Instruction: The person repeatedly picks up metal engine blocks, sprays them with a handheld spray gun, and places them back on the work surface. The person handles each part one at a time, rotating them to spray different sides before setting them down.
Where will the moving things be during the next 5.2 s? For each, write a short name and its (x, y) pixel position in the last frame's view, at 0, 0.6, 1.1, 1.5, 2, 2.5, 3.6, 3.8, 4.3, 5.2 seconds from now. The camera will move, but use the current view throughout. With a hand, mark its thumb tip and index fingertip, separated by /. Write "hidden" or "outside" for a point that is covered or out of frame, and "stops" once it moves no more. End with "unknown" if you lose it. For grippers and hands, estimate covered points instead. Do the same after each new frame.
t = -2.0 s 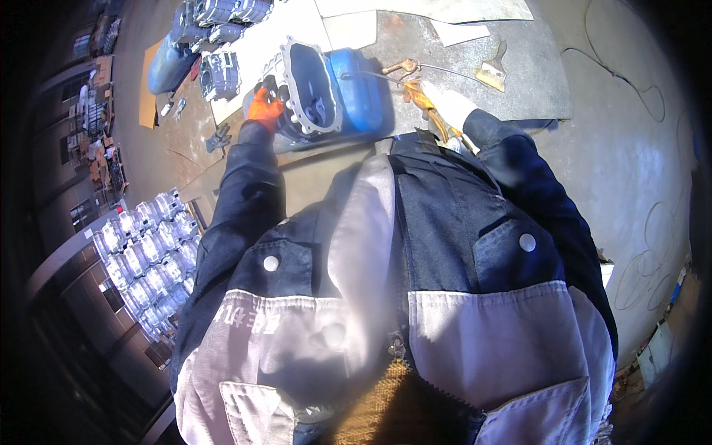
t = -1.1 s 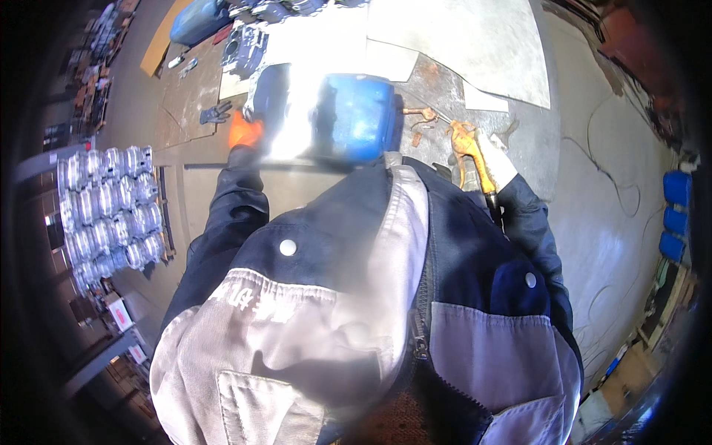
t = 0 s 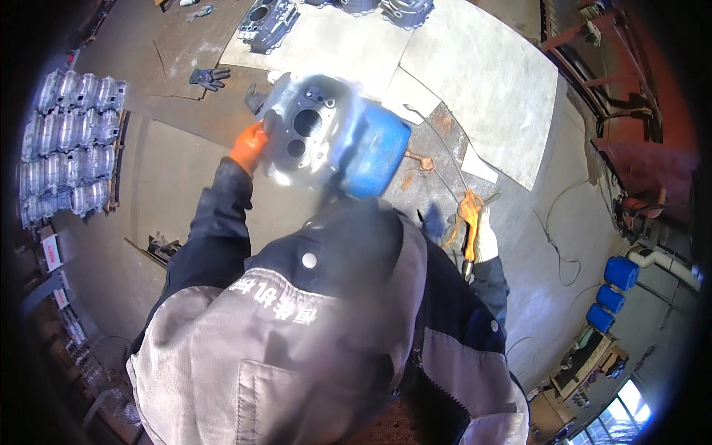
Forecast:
orange spray gun with long nozzle: (471, 211) (501, 256) (455, 201) (279, 205) (184, 211) (170, 217) (169, 281) (175, 288) (207, 283) (340, 262)
silver metal engine block: (308, 129) (372, 140) (257, 224) (206, 306) (173, 335) (161, 369) (227, 345) (214, 351) hidden hidden
left hand: (265, 122)/(266, 117) (353, 129)/(347, 132) (260, 229)/(251, 217) (198, 308)/(207, 306) (180, 348)/(179, 343) (161, 385)/(164, 379) (224, 346)/(226, 349) (206, 353)/(209, 357) (150, 289)/(149, 283) (230, 95)/(232, 88)
right hand: (485, 206)/(467, 197) (518, 251)/(496, 253) (457, 188)/(440, 190) (256, 209)/(269, 208) (178, 217)/(188, 216) (170, 214)/(171, 220) (163, 283)/(179, 279) (164, 288)/(181, 285) (203, 278)/(210, 284) (342, 277)/(338, 253)

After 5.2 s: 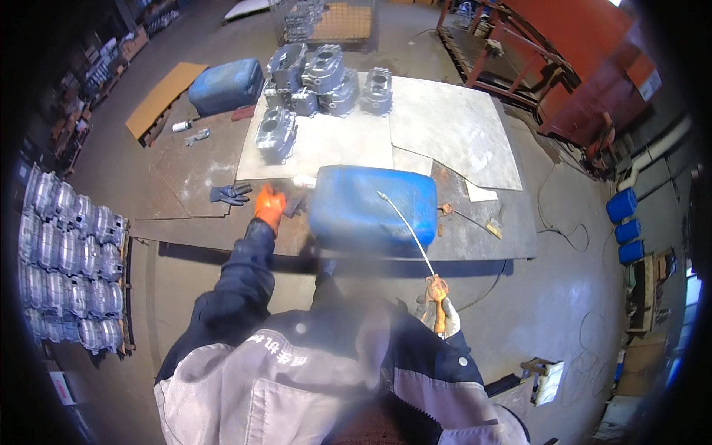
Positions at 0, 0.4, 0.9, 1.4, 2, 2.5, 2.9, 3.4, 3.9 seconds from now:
orange spray gun with long nozzle: (437, 291) (424, 279) (424, 285) (447, 239) (410, 154) (541, 203) (496, 202) (521, 200) (505, 209)
silver metal engine block: (276, 133) (276, 133) (278, 138) (261, 158) (368, 166) (399, 181) (404, 189) (416, 192) (420, 194)
left hand: (280, 191)/(277, 186) (276, 142)/(264, 140) (281, 157)/(273, 149) (264, 155)/(256, 149) (364, 165)/(348, 160) (413, 210)/(398, 202) (424, 216)/(411, 202) (412, 222)/(394, 209) (419, 219)/(402, 198)
right hand: (446, 301)/(430, 288) (429, 287)/(418, 286) (426, 296)/(417, 295) (449, 245)/(437, 245) (419, 154)/(417, 166) (539, 206)/(532, 198) (507, 205)/(493, 214) (526, 200)/(517, 218) (516, 209)/(501, 219)

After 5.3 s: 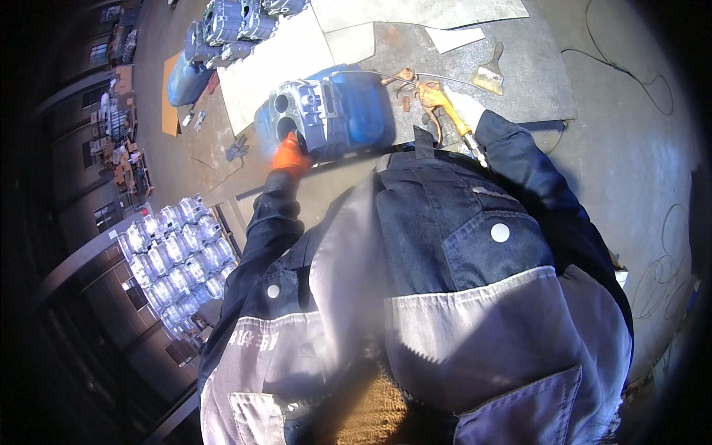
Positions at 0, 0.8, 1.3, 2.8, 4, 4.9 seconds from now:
orange spray gun with long nozzle: (432, 96) (424, 95) (432, 95) (431, 108) (441, 118) (434, 121)
right hand: (445, 86)/(427, 89) (433, 85)/(421, 93) (440, 82)/(425, 92) (438, 101)/(424, 107) (446, 115)/(432, 118) (441, 113)/(427, 118)

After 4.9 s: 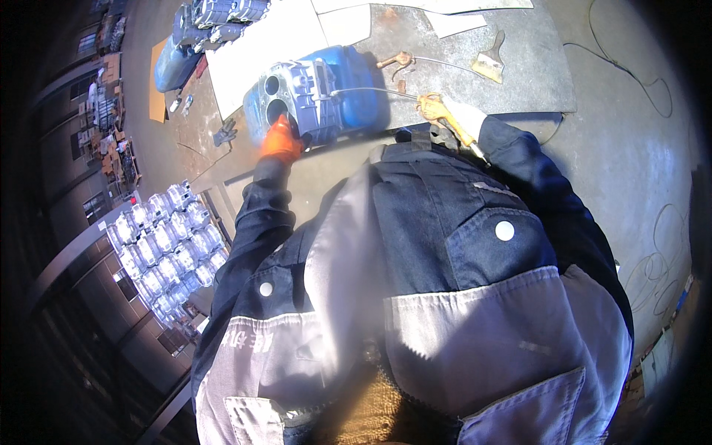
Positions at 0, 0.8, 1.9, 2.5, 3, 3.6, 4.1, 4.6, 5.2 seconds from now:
orange spray gun with long nozzle: (433, 108) (465, 121) (450, 97) (406, 60) (366, 47) (422, 86) (413, 85) (419, 95) (417, 96)
silver metal engine block: (298, 101) (304, 98) (301, 98) (297, 102) (270, 105) (267, 109) stops
left hand: (310, 127)/(295, 118) (300, 114)/(291, 106) (308, 110)/(294, 106) (282, 104)/(276, 98) (298, 117)/(298, 110) (291, 126)/(290, 115) stops
right hand: (440, 100)/(425, 104) (475, 103)/(456, 111) (460, 89)/(443, 101) (424, 51)/(394, 51) (370, 43)/(358, 55) (432, 67)/(415, 81) (421, 70)/(407, 83) (430, 80)/(415, 96) (424, 79)/(412, 100)

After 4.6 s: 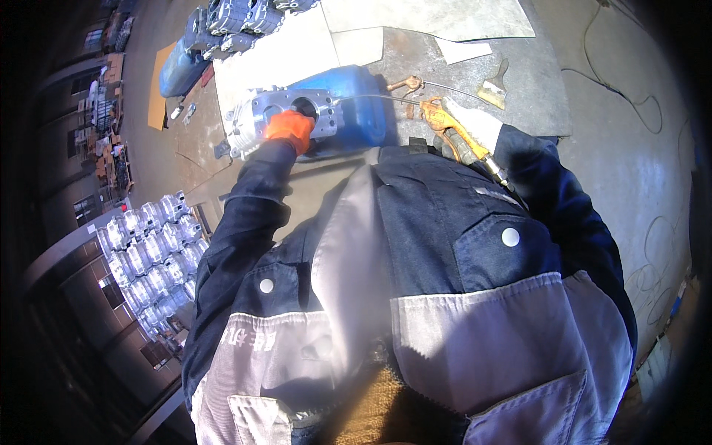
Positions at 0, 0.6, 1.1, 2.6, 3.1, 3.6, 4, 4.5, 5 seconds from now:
orange spray gun with long nozzle: (437, 116) (436, 116) (437, 117) (438, 123) (441, 128) (440, 126) (477, 96) (379, 110) (440, 110)
silver metal engine block: (280, 120) (280, 121) (280, 121) (281, 120) (282, 120) (281, 120) (309, 113) stops
left hand: (304, 139)/(304, 129) (305, 141)/(306, 129) (306, 143)/(305, 130) (305, 140)/(305, 128) (305, 141)/(304, 128) (302, 140)/(303, 128) (279, 109)/(285, 107) (277, 124)/(263, 116) (294, 125)/(282, 113)
right hand: (449, 102)/(433, 116) (443, 100)/(430, 120) (449, 99)/(431, 115) (449, 107)/(432, 123) (450, 110)/(433, 127) (451, 117)/(436, 129) (493, 90)/(468, 89) (387, 116)/(391, 117) (445, 104)/(454, 133)

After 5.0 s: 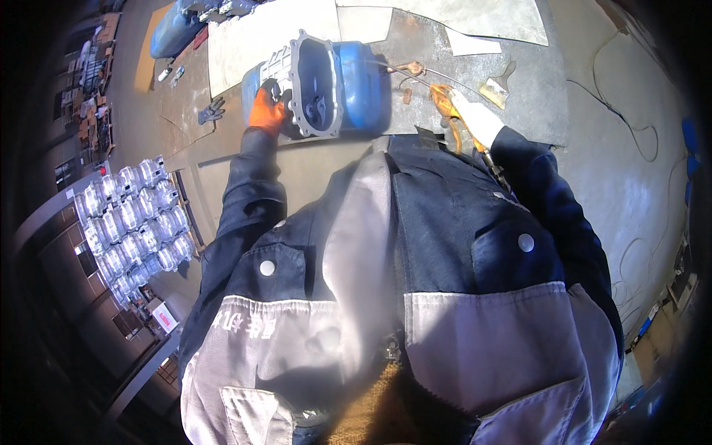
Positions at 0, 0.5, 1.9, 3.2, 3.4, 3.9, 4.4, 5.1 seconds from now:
orange spray gun with long nozzle: (444, 101) (440, 114) (448, 94) (421, 69) (470, 96) (477, 12) (322, 92) (292, 210)
silver metal engine block: (303, 87) (301, 86) (274, 111) (302, 96) (317, 90) (307, 90) (300, 255) (347, 357)
left hand: (286, 97)/(274, 82) (286, 97)/(272, 82) (248, 129)/(242, 123) (267, 110)/(254, 104) (294, 99)/(296, 96) (296, 92)/(300, 97) (291, 258)/(295, 260) (348, 368)/(343, 368)
right hand: (452, 96)/(454, 126) (452, 111)/(437, 112) (453, 79)/(436, 86) (429, 67)/(431, 76) (474, 86)/(473, 93) outside/(469, 18) (294, 89)/(323, 105) (287, 215)/(296, 210)

